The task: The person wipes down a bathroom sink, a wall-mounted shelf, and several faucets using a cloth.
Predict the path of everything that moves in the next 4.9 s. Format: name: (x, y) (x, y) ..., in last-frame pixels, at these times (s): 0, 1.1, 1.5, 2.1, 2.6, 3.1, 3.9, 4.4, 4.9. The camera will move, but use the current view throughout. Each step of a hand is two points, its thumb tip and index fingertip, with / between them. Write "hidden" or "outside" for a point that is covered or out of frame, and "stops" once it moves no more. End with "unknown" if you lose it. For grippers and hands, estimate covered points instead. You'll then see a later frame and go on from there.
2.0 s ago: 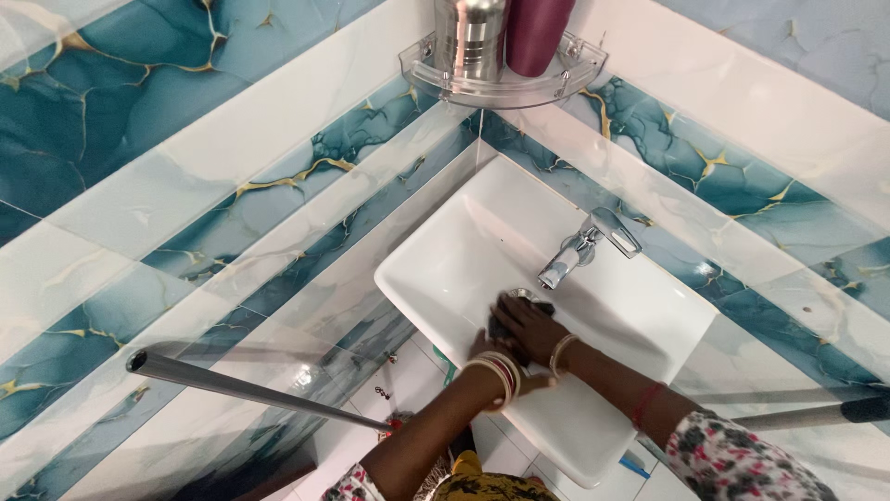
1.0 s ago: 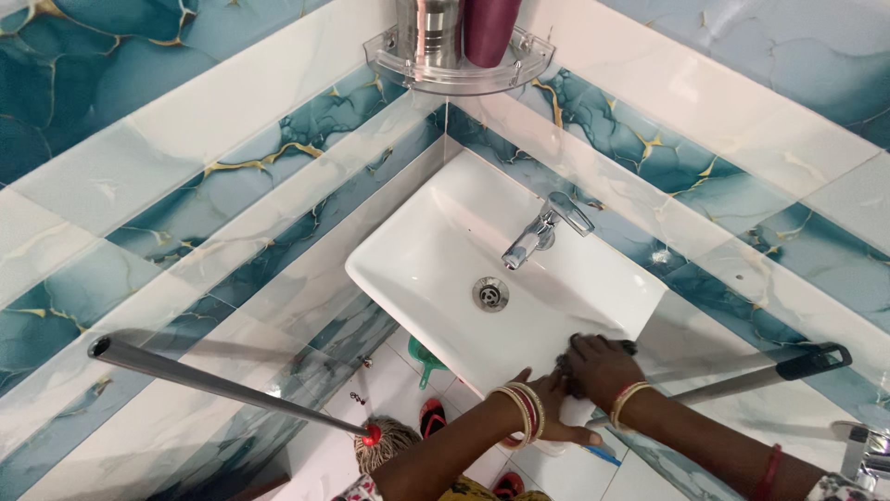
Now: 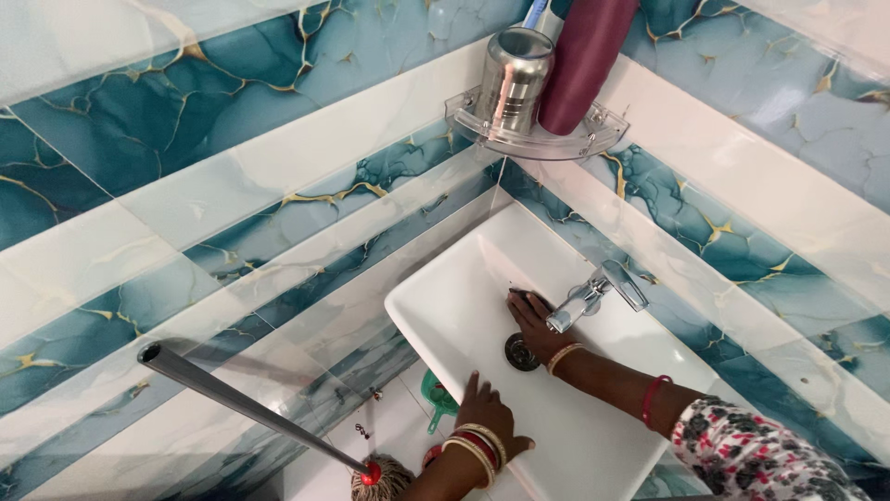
dark checked cloth: (528, 302) (626, 352) (586, 335) (517, 244) (568, 314) (661, 386) (563, 472) (449, 304) (452, 305)
left hand: (532, 446)/(495, 420) (520, 407)/(492, 395) (524, 418)/(494, 403) (526, 447)/(495, 422) (524, 412)/(496, 400) (526, 402)/(499, 393) (485, 482)/(474, 454) outside/(566, 500) outside
right hand: (530, 334)/(524, 311) (618, 402)/(606, 379) (590, 375)/(579, 360) (484, 257)/(482, 232) (569, 358)/(553, 332) (635, 412)/(620, 392) outside (488, 369)/(463, 336) (499, 382)/(464, 331)

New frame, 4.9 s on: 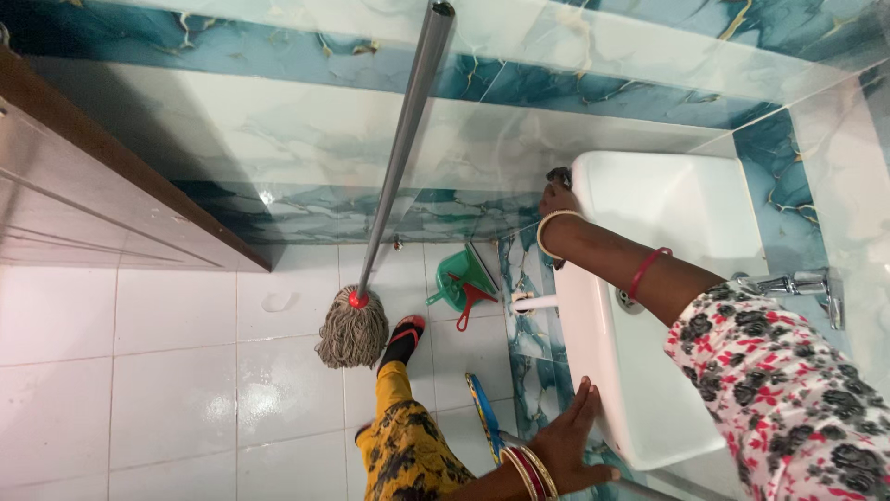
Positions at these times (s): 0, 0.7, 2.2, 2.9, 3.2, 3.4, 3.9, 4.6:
dark checked cloth: (559, 181) (553, 247) (598, 167) (535, 168) (564, 254) (592, 364) (555, 158) (619, 354)
left hand: (616, 471)/(585, 383) (573, 440)/(560, 391) (574, 350)/(560, 291) (562, 323)/(542, 260) (545, 341)/(512, 288) (565, 393)/(526, 335) (592, 456)/(565, 375) (557, 365)/(590, 330)
right hand: (566, 266)/(553, 212) (573, 325)/(557, 279) (597, 168)/(612, 140) (524, 178)/(516, 160) (558, 310)/(551, 293) (592, 421)/(589, 408) (548, 221)/(536, 203) (583, 384)/(583, 361)

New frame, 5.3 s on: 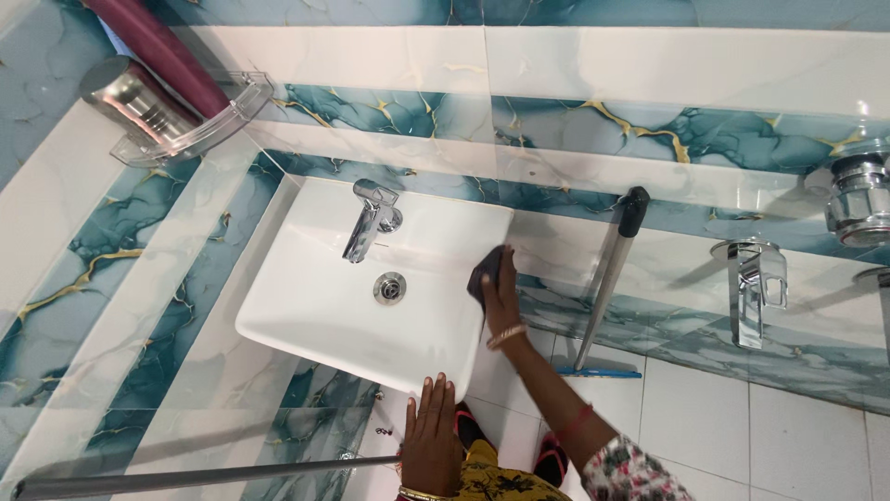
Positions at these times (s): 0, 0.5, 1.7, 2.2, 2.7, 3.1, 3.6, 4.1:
dark checked cloth: (485, 276) (474, 339) (405, 405) (353, 196) (230, 60) (260, 85) (286, 122) (361, 213)
maroon bottle with white band: (164, 53) (164, 53) (164, 53) (164, 53) (164, 53) (189, 43) (194, 47) (301, 189)
left hand: (446, 430)/(446, 382) (453, 420)/(452, 381) (370, 450)/(356, 417) (353, 358)/(348, 334) (127, 50)/outside (204, 46)/(162, 8) (219, 79)/(156, 41) (318, 193)/(290, 180)
right hand: (488, 275)/(509, 248) (473, 334)/(496, 308) (414, 387)/(406, 383) (368, 197)/(359, 170) (223, 33)/outside (245, 67)/(216, 23) (275, 97)/(253, 58) (340, 186)/(329, 166)

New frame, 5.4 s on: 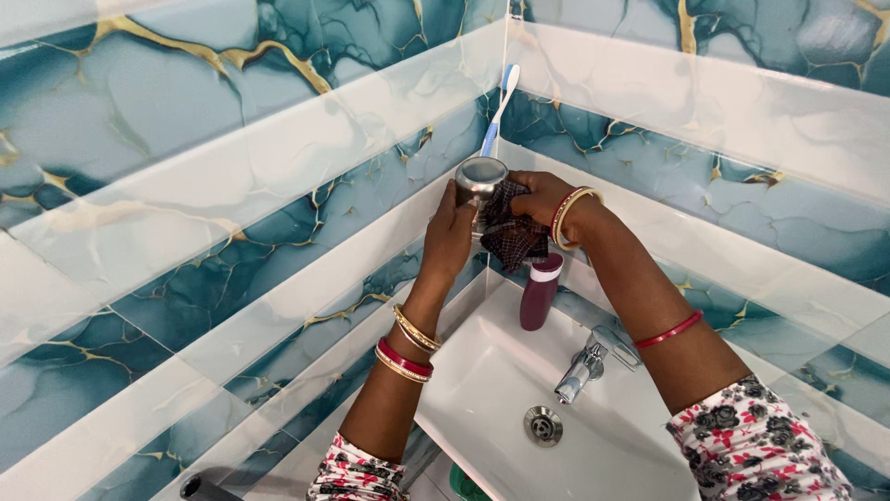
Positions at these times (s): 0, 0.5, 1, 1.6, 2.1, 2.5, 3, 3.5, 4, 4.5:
dark checked cloth: (512, 227) (610, 294) (678, 415) (691, 413) (601, 238) (585, 235) (522, 188) (534, 210) (515, 221) (512, 221)
stainless steel cup: (480, 192) (595, 209) (669, 328) (814, 413) stops
blue and white toothbrush: (496, 122) (496, 122) (496, 122) (496, 122) (496, 122) (518, 93) (479, 168) (470, 224) (477, 231) (478, 248)
left hand: (467, 205)/(452, 180) (548, 291)/(516, 221) (639, 401)/(616, 347) (628, 396)/(612, 346) (503, 191)/(494, 159) (499, 127)/(499, 133) (499, 195)/(480, 194) (480, 254)/(466, 244) (483, 260)/(473, 255) (485, 272)/(473, 262)
right hand: (513, 211)/(496, 187) (630, 269)/(600, 192) (687, 397)/(677, 352) (699, 399)/(699, 357) (630, 224)/(610, 199) (605, 218)/(588, 195) (536, 190)/(523, 164) (550, 218)/(534, 212) (529, 230)/(518, 223) (524, 237)/(512, 223)

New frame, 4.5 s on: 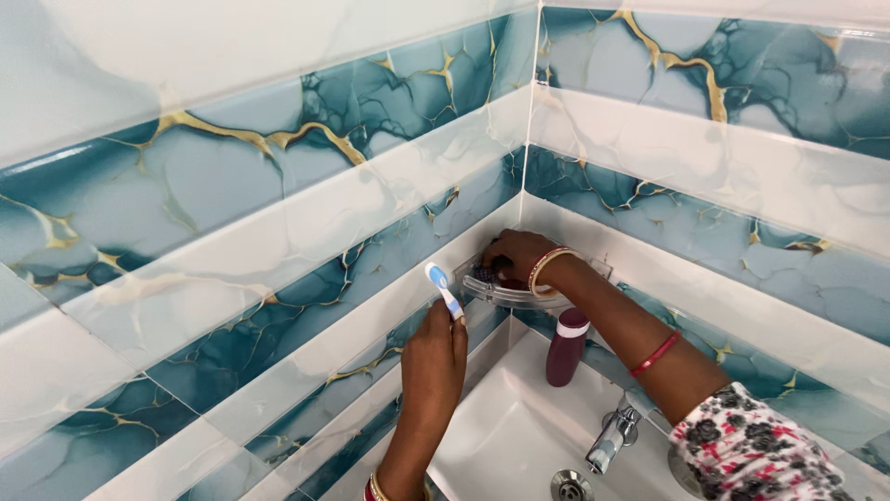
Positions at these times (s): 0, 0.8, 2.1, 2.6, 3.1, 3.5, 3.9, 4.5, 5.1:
dark checked cloth: (492, 264) (553, 227) (511, 271) (538, 261) (513, 260) (509, 246) (495, 265) (496, 262) (487, 266)
blue and white toothbrush: (448, 296) (447, 302) (420, 314) (438, 309) (441, 309) (440, 308) (443, 308) (442, 315) (441, 319)
left hand: (460, 318)/(449, 309) (460, 324)/(451, 312) (441, 329)/(434, 318) (453, 328)/(450, 316) (456, 331)/(451, 318) (455, 330)/(451, 318) (458, 333)/(453, 321) (457, 336)/(451, 322) (456, 343)/(448, 327)
right hand: (504, 280)/(492, 267) (556, 228)/(546, 212) (517, 316)/(497, 302) (560, 287)/(551, 265) (529, 251)/(527, 245) (521, 254)/(509, 246) (514, 253)/(499, 251) (504, 259)/(492, 255) (491, 260)/(481, 253)

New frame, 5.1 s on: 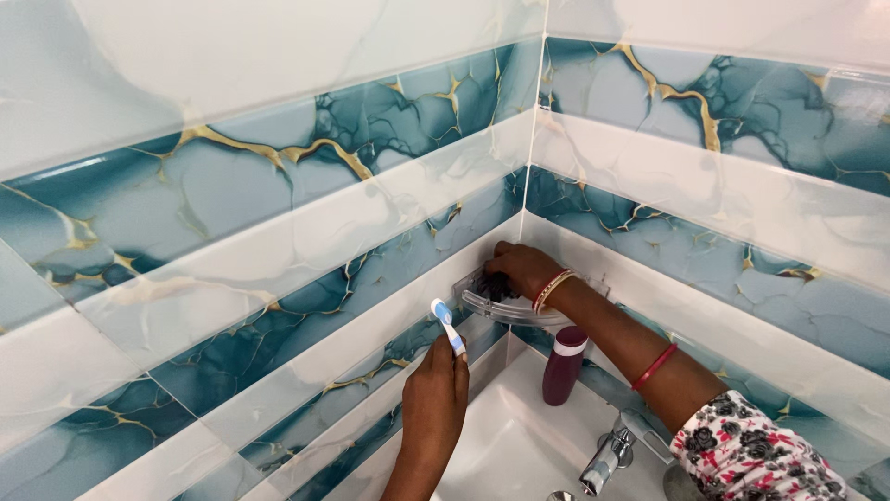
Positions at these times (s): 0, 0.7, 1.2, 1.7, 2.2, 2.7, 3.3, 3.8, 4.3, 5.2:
dark checked cloth: (494, 284) (513, 270) (475, 291) (536, 298) (514, 262) (512, 259) (543, 241) (515, 238) (553, 293) (533, 403)
maroon bottle with white band: (563, 366) (563, 366) (563, 366) (563, 366) (563, 366) (563, 366) (563, 366) (563, 366) (563, 366) (503, 352)
blue and white toothbrush: (451, 331) (444, 331) (437, 331) (432, 332) (430, 332) (424, 337) (466, 218) (480, 183) (472, 199) (472, 199)
left hand: (461, 358)/(454, 342) (456, 356)/(447, 336) (449, 356)/(443, 344) (446, 355)/(442, 345) (443, 356)/(437, 346) (438, 360)/(432, 345) (473, 252)/(464, 246) (476, 221)/(469, 214) (477, 259)/(470, 237) (501, 383)/(504, 351)
right hand: (498, 278)/(489, 272) (522, 274)/(511, 261) (479, 304)/(475, 281) (545, 303)/(526, 289) (532, 265)/(519, 261) (523, 270)/(511, 251) (552, 254)/(552, 227) (523, 246)/(523, 224) (558, 294)/(557, 274) (520, 378)/(515, 347)

